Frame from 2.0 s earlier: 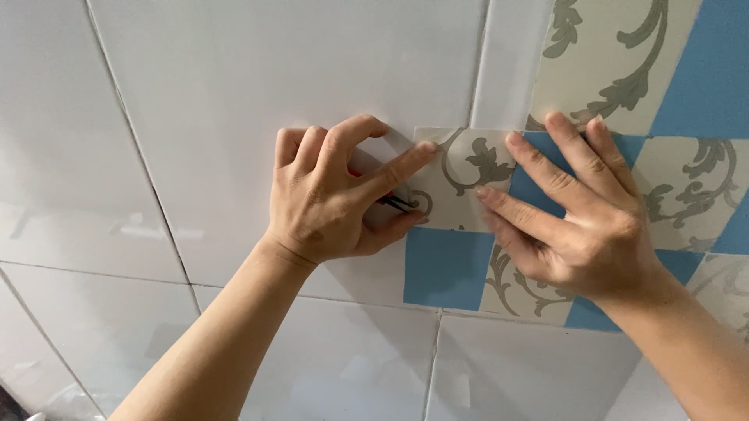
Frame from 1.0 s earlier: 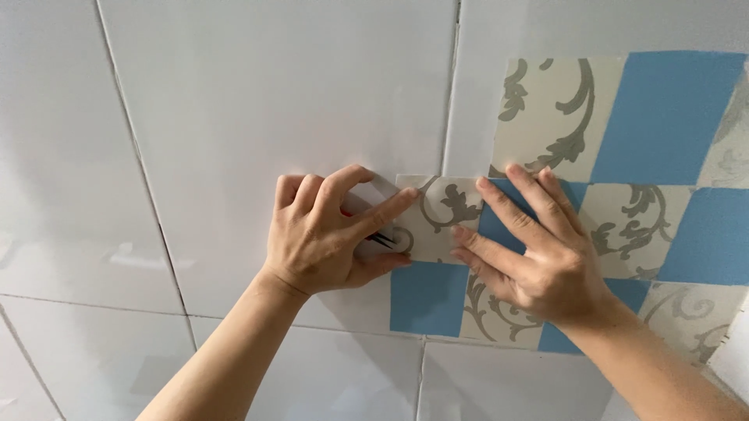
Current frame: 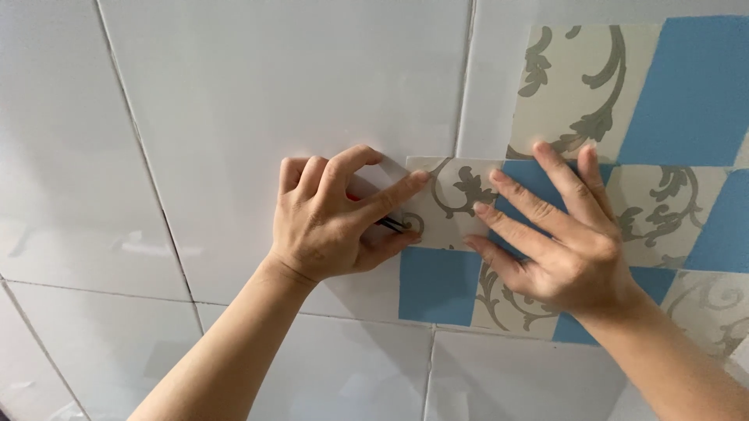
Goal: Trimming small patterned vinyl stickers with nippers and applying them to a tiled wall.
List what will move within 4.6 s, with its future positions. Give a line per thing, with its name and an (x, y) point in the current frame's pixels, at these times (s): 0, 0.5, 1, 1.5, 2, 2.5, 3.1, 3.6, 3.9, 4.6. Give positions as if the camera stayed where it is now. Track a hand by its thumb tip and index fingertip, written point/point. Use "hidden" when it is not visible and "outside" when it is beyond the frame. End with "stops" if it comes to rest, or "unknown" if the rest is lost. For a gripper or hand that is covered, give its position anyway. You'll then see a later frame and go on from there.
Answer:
cream floral patterned vinyl sticker square: (451, 203) (445, 197) (445, 202) (445, 206) (449, 208) (446, 198) (446, 186) (447, 191) (449, 200) (436, 234)
red-handled nippers: (383, 220) (374, 215) (375, 219) (376, 222) (376, 226) (373, 216) (369, 204) (375, 203) (373, 213) (386, 211)
left hand: (427, 223)/(424, 171) (421, 215)/(417, 164) (423, 217)/(418, 168) (421, 218)/(418, 172) (424, 225)/(417, 175) (421, 244)/(412, 163) (421, 214)/(409, 159) (419, 206)/(414, 157) (420, 228)/(416, 168) (405, 227)/(386, 177)
right hand: (473, 223)/(481, 206) (470, 218)/(493, 181) (484, 206)/(492, 183) (468, 225)/(475, 197) (471, 227)/(477, 202) (474, 214)/(484, 190) (472, 202)/(479, 181) (468, 214)/(477, 185) (473, 224)/(480, 193) (450, 257)/(456, 223)

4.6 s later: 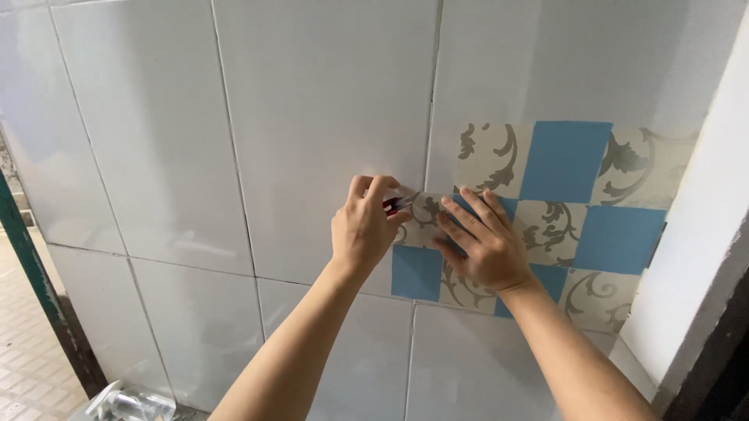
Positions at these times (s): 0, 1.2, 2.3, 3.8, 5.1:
cream floral patterned vinyl sticker square: (423, 221) (420, 216) (406, 403) outside (410, 407)
red-handled nippers: (392, 206) (394, 189) outside (335, 415) (339, 415)
left hand: (404, 218)/(393, 184) (402, 199)/(389, 187) (378, 405)/(379, 401) (379, 413)/(377, 420) (384, 407)/(382, 402)
right hand: (431, 236)/(434, 213) outside (427, 397)/(448, 368) (441, 394)/(439, 366) outside/(415, 396)

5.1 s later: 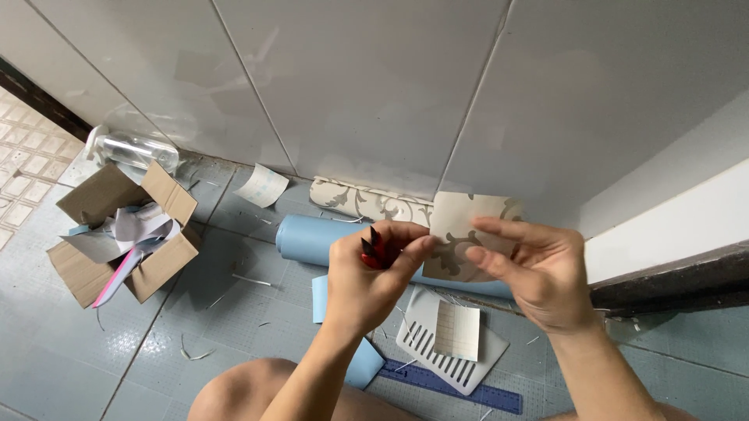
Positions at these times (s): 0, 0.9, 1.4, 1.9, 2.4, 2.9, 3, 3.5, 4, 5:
cream floral patterned vinyl sticker square: (473, 237) (515, 222) (528, 212) (519, 215) (519, 215) (516, 217) (514, 218) (510, 220) (510, 222) (460, 234)
red-handled nippers: (373, 251) (452, 249) (432, 240) (448, 248) (450, 245) (449, 246) (448, 245) (447, 242) (430, 236) (388, 245)
left hand: (436, 240)/(433, 233) (464, 261)/(468, 233) (445, 250)/(448, 224) (462, 258)/(461, 238) (461, 258)/(463, 240) (462, 257)/(464, 239) (461, 255)/(463, 237) (459, 254)/(461, 236) (444, 245)/(448, 220) (421, 251)/(425, 242)
right hand: (472, 257)/(478, 221) (501, 242)/(513, 214) (507, 239)/(524, 205) (497, 244)/(510, 212) (497, 244)/(509, 213) (492, 247)/(507, 215) (491, 248)/(505, 217) (488, 251)/(501, 219) (492, 250)/(502, 219) (500, 227)/(492, 186)

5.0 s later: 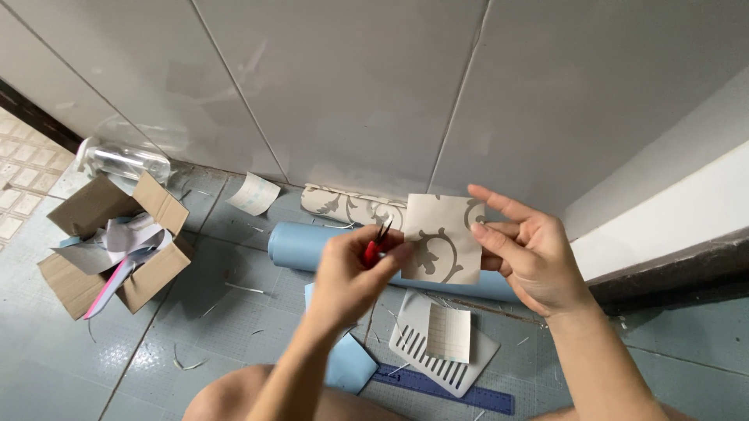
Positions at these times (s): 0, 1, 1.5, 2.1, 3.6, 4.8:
cream floral patterned vinyl sticker square: (444, 239) (462, 231) (462, 233) (448, 262) (434, 262) (467, 294)
red-handled nippers: (374, 248) (412, 259) (445, 301) (426, 262) (412, 240) (431, 281)
left hand: (406, 254)/(410, 246) (445, 246)/(439, 238) (460, 290)/(482, 257) (454, 256)/(459, 234) (455, 238)/(453, 230) (482, 281)/(486, 256)
right hand: (482, 232)/(476, 194) (468, 238)/(482, 242) (475, 279)/(496, 270) (461, 233)/(462, 245) (456, 213)/(453, 243) (496, 269)/(495, 270)

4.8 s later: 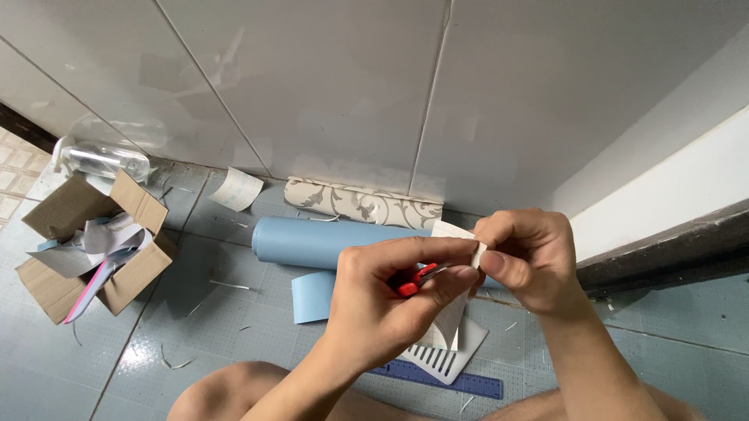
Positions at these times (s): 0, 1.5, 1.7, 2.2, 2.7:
cream floral patterned vinyl sticker square: (453, 292) (458, 312) (457, 316) stops
left hand: (467, 279)/(471, 253) (470, 291)/(478, 253) stops
right hand: (482, 265)/(481, 266) (485, 278)/(486, 279) (489, 278)/(482, 277) (494, 279)/(486, 280) (489, 282)/(481, 284)

